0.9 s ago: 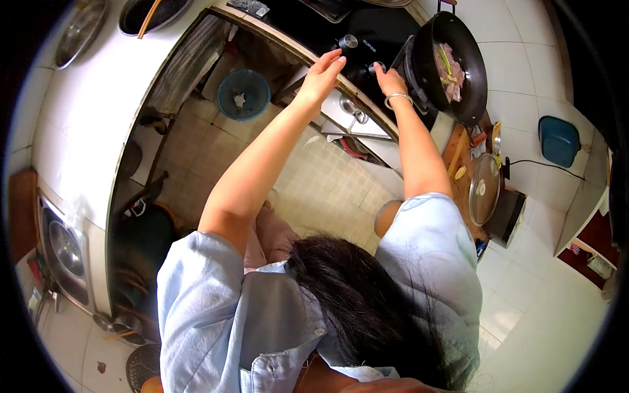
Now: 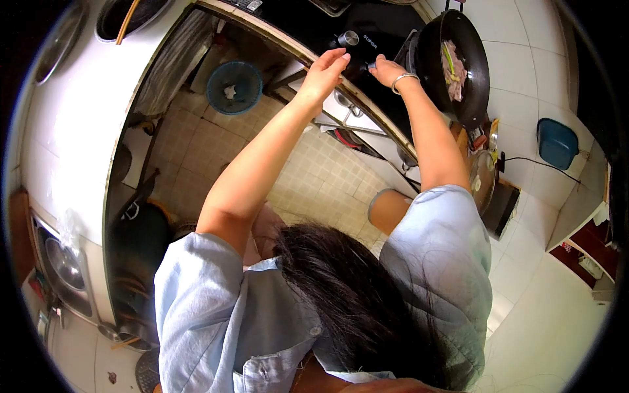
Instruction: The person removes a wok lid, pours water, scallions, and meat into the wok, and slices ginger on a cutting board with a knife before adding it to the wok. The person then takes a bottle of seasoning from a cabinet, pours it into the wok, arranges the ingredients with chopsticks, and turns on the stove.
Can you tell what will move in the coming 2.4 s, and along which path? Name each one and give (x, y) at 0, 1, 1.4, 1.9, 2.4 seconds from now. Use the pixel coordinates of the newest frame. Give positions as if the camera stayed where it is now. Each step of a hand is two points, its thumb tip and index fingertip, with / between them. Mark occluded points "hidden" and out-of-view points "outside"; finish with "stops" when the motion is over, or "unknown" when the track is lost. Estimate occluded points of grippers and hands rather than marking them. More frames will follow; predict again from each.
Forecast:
left hand: (347, 56)/(347, 52) (347, 60)/(350, 58) (346, 61)/(349, 58) (349, 61)/(350, 56) (367, 76)/(367, 61)

